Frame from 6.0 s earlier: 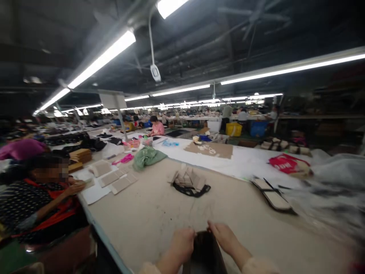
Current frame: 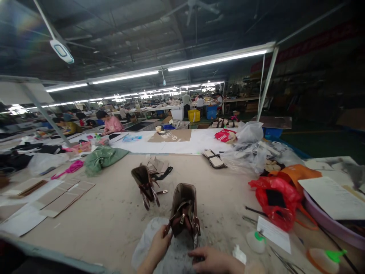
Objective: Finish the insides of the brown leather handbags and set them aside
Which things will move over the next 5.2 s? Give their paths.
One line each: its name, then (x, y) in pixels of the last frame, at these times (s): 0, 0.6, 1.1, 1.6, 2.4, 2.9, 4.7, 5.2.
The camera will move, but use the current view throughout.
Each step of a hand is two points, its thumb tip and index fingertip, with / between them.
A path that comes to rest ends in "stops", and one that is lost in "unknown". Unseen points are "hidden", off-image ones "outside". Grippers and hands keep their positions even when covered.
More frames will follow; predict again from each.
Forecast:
brown leather handbag: (184, 213) (177, 225) (172, 228) (168, 230) (169, 219) (170, 220) stops
left hand: (172, 235)/(173, 231) (162, 218)/(171, 211) (163, 220)/(169, 209) (158, 222)/(161, 223) (160, 211)/(162, 210) (160, 210)/(161, 211) unknown
right hand: outside/(188, 259) (156, 265)/(149, 263) (174, 214)/(174, 211) (169, 214)/(171, 217) (171, 204)/(174, 206) (171, 202)/(174, 204) (172, 201)/(175, 202) (172, 200)/(175, 201)

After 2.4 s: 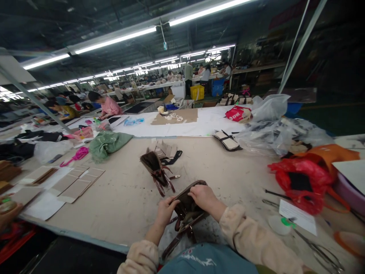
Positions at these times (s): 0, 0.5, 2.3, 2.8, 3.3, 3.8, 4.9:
brown leather handbag: (189, 209) (190, 209) (192, 211) (193, 210) (193, 209) (193, 209) (197, 208)
right hand: (190, 194)/(193, 196) (190, 192)/(193, 193) (190, 190)/(193, 191) (191, 190)/(193, 190) (192, 188)/(194, 188) (192, 188)/(193, 188) (201, 185)/(200, 184)

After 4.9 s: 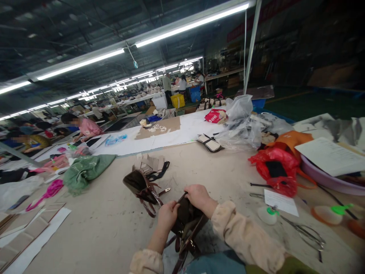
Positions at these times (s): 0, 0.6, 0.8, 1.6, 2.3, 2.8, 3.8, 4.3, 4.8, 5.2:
brown leather handbag: (187, 222) (189, 221) (190, 221) (190, 219) (192, 220) (191, 218) (193, 219) (196, 215) (199, 207) (202, 232)
left hand: (178, 204)/(177, 210) (182, 199)/(182, 202) (181, 198)/(181, 203) (182, 199)/(181, 205) (186, 194)/(185, 200) (190, 190)/(187, 194) (192, 187)/(189, 190) (185, 184)/(184, 189) (182, 189)/(184, 197) (177, 232)/(179, 248)
right hand: (187, 195)/(187, 194) (188, 195)/(188, 195) (191, 194)/(189, 193) (191, 192)/(191, 192) (195, 195)/(191, 185) (208, 215)/(206, 200) (225, 241)/(221, 225) (218, 252)/(212, 232) (217, 219)/(212, 202) (225, 222)/(214, 213)

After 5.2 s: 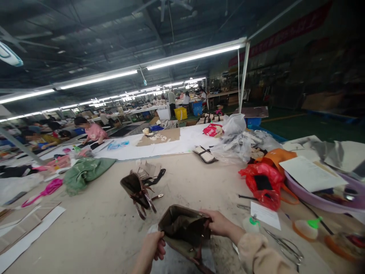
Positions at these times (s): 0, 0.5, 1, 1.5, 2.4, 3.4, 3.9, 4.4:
left hand: (163, 230)/(163, 245) (196, 229)/(188, 222) (184, 215)/(186, 215) (185, 210)/(185, 212) (185, 209)/(185, 211) (186, 209)/(185, 210) (186, 210)/(185, 210) (183, 215)/(182, 214)
right hand: (207, 224)/(198, 215) (207, 226)/(196, 214) (206, 227)/(199, 208) (197, 213)/(197, 213) (194, 211)/(195, 214) (197, 214)/(198, 218) (197, 217)/(195, 214) (190, 211)/(193, 216)

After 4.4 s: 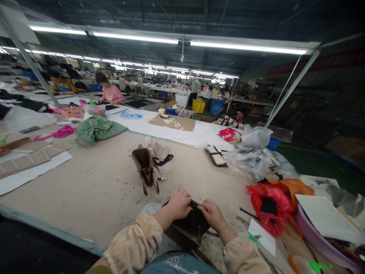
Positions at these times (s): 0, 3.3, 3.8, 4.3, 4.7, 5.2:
brown leather handbag: (188, 224) hidden hidden (189, 213) (188, 223) (188, 218)

